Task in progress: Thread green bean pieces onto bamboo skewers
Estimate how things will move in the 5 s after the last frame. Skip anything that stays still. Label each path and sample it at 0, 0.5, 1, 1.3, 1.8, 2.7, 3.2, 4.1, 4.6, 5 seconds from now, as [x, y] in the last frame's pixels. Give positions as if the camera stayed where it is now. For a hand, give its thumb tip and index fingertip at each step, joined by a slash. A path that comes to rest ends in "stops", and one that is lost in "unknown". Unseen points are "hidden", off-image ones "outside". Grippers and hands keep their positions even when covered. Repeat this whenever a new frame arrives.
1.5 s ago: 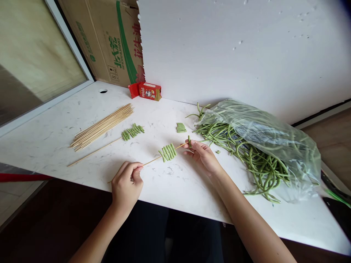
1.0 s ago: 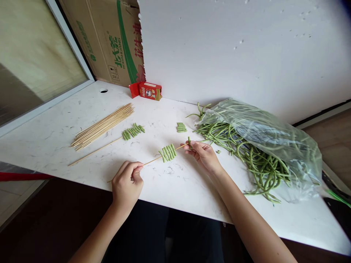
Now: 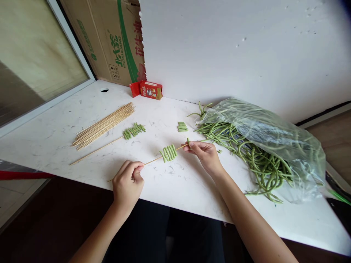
short green bean piece: [188, 143] [188, 144] [179, 150] [177, 152] [177, 146] stops
short green bean piece: hidden hidden hidden hidden hidden [183, 129] [193, 139] stops
right hand: [190, 143]/[185, 145] [190, 144]/[185, 148] [182, 150]/[180, 153] [180, 151]/[178, 154] [190, 135]/[188, 133] [184, 131]/[184, 133] [195, 137]/[191, 140] [193, 139]/[186, 142] stops

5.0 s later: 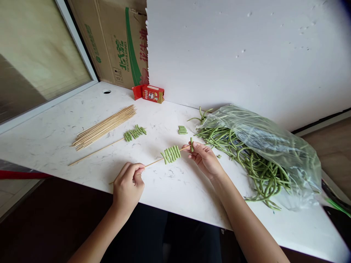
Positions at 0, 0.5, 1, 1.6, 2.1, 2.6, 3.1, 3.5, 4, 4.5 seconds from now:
short green bean piece: [191, 145] [191, 145] [190, 145] [189, 145] [189, 146] [189, 146] [188, 145] [180, 150] stops
right hand: [194, 143]/[187, 146] [193, 143]/[187, 146] [192, 144]/[187, 147] [192, 145]/[187, 147] [191, 146]/[186, 147] [191, 146]/[186, 146] [190, 146]/[185, 147] [183, 149]/[181, 152] [203, 138]/[188, 142] [186, 134]/[182, 132]

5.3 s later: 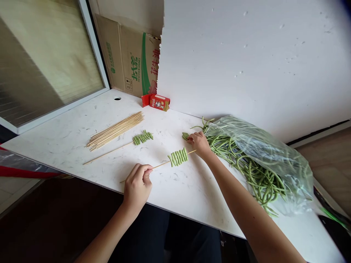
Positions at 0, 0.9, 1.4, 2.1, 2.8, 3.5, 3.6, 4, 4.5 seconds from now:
short green bean piece: [188, 139] [198, 147] [195, 149] [194, 150] [193, 150] [193, 152] stops
right hand: [189, 140]/[188, 141] [200, 149]/[196, 149] [198, 150]/[193, 151] [197, 151]/[192, 153] [196, 151]/[192, 153] [195, 154]/[194, 154] stops

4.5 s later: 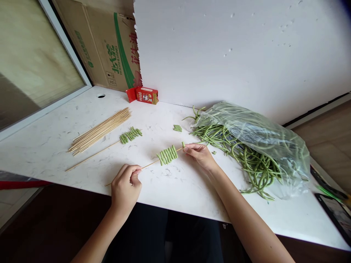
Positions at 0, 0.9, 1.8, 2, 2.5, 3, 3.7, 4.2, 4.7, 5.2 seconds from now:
short green bean piece: [183, 146] [178, 150] [178, 147] stops
short green bean piece: hidden hidden [178, 130] [178, 131] [178, 130] [188, 139] [184, 143] stops
right hand: [184, 149]/[184, 148] [181, 151]/[179, 152] [179, 131]/[178, 130] [179, 131]/[178, 132] [179, 130]/[177, 131] [188, 139]/[188, 136] [187, 142]/[181, 143] [186, 143]/[180, 144] stops

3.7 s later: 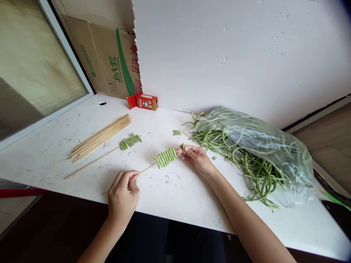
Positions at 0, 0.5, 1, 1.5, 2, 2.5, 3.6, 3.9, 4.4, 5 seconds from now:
short green bean piece: [183, 149] [182, 149] [182, 150] [182, 150] [181, 151] [181, 152] [180, 152] [179, 152] stops
right hand: [185, 148]/[180, 148] [185, 149]/[179, 149] [185, 149]/[179, 150] [184, 149]/[179, 152] [183, 150]/[178, 152] [182, 151]/[177, 153] [182, 152]/[177, 154] [182, 152]/[177, 154] [180, 154]/[176, 155] [189, 141]/[181, 142]

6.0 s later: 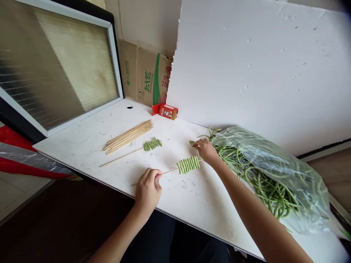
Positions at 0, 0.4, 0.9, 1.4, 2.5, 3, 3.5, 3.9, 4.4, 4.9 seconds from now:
short green bean piece: [194, 145] [207, 158] [206, 158] [203, 158] [201, 160] [200, 160] [200, 161] stops
right hand: [195, 146]/[193, 148] [206, 158]/[205, 155] [208, 159]/[204, 160] [206, 159]/[200, 161] [203, 162]/[198, 163] [203, 162]/[198, 163] [202, 162]/[198, 162] [201, 163]/[198, 163] [200, 164]/[198, 164] [202, 165]/[197, 166]

